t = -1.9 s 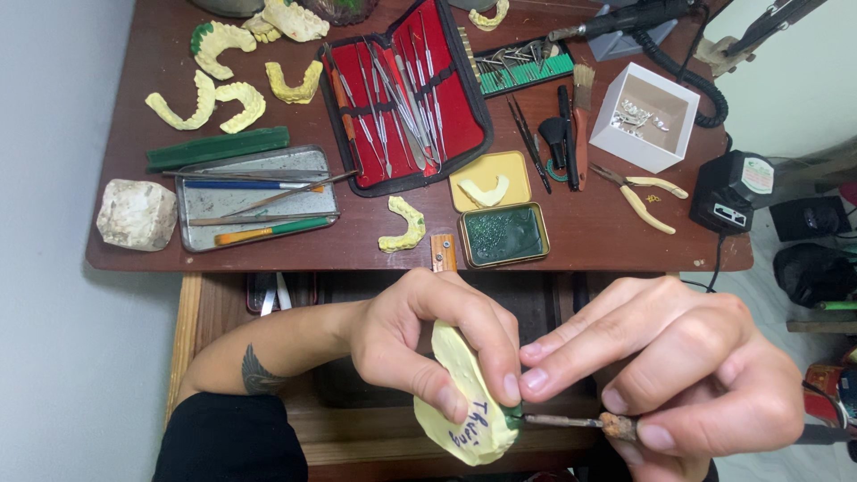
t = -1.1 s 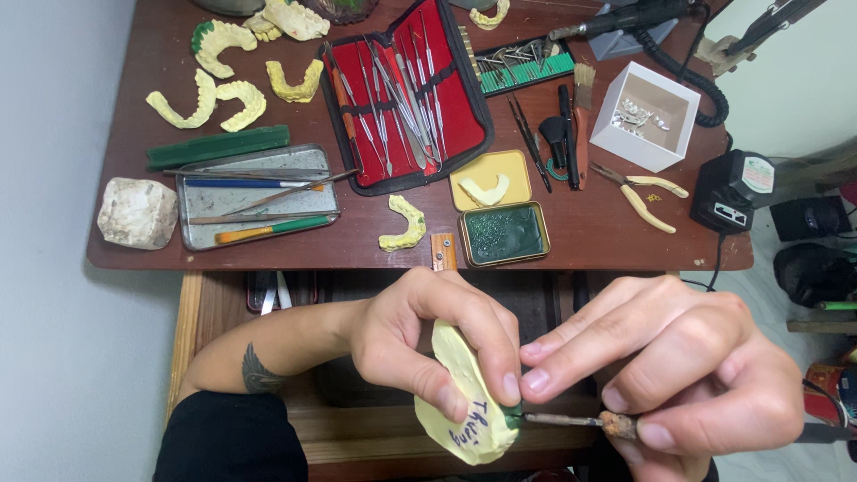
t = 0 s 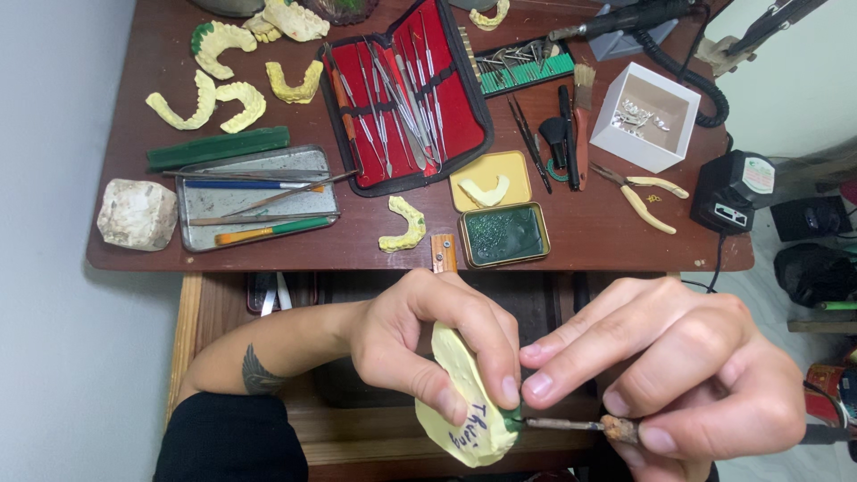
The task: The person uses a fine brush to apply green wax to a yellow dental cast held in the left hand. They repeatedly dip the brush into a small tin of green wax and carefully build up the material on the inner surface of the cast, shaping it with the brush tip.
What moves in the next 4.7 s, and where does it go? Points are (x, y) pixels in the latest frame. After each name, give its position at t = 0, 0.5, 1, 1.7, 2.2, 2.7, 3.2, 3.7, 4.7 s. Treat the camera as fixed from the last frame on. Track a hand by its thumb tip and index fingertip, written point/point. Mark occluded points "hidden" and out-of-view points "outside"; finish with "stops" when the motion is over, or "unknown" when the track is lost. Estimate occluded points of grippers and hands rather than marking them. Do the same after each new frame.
right hand: (639, 460)/(667, 443) (653, 474)/(665, 441) (645, 466)/(670, 440) (647, 464)/(667, 442) (649, 469)/(670, 440) (649, 469)/(670, 440) (655, 473)/(668, 439) (652, 464)/(672, 441) (644, 464)/(667, 440)

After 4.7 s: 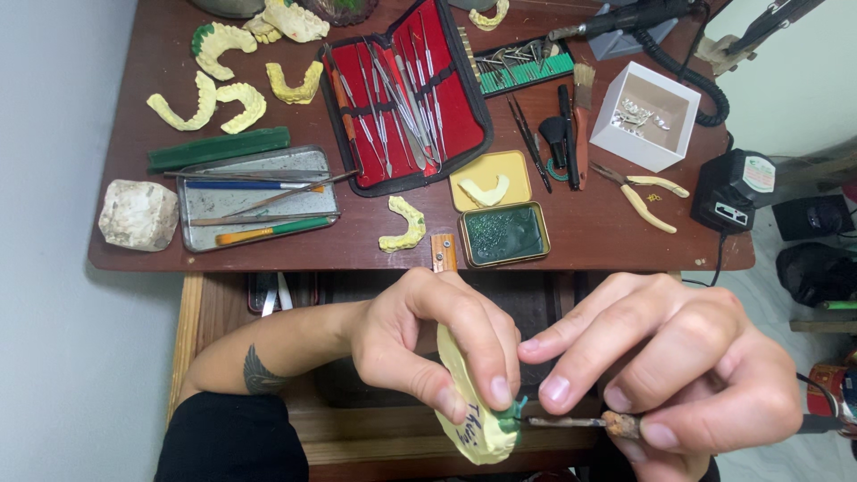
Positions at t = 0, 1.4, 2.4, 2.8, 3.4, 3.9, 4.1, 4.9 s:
yellow dental cast with green wax and handwriting: (477, 406) (494, 429) (495, 430) (495, 429) (482, 376) (467, 369) (462, 364) (450, 305)
black corded wax pen with metal tip: (633, 427) (633, 429) (629, 427) (627, 427) (759, 279) (635, 179) (624, 175) (571, 190)
left hand: (460, 416)/(499, 390) (461, 428)/(489, 411) (464, 426)/(486, 410) (463, 428)/(486, 411) (471, 391)/(501, 348) (454, 387)/(504, 334) (448, 379)/(501, 334) (438, 310)/(472, 271)
right hand: (642, 463)/(665, 439) (646, 456)/(666, 436) (652, 471)/(660, 434) (647, 467)/(659, 436) (694, 273)/(733, 256) (558, 206)/(567, 192) (542, 215)/(551, 199) (514, 226)/(514, 221)

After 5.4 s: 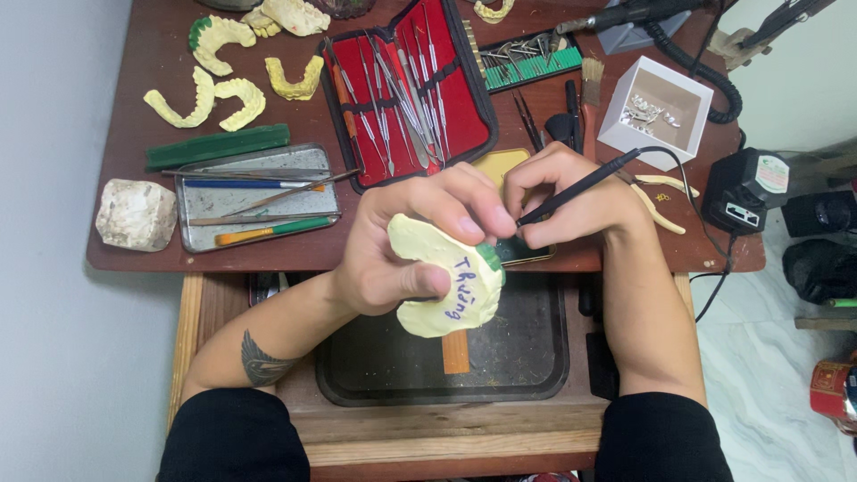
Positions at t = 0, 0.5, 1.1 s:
left hand: (445, 281)/(473, 237) (438, 294)/(477, 253) (441, 298)/(479, 261)

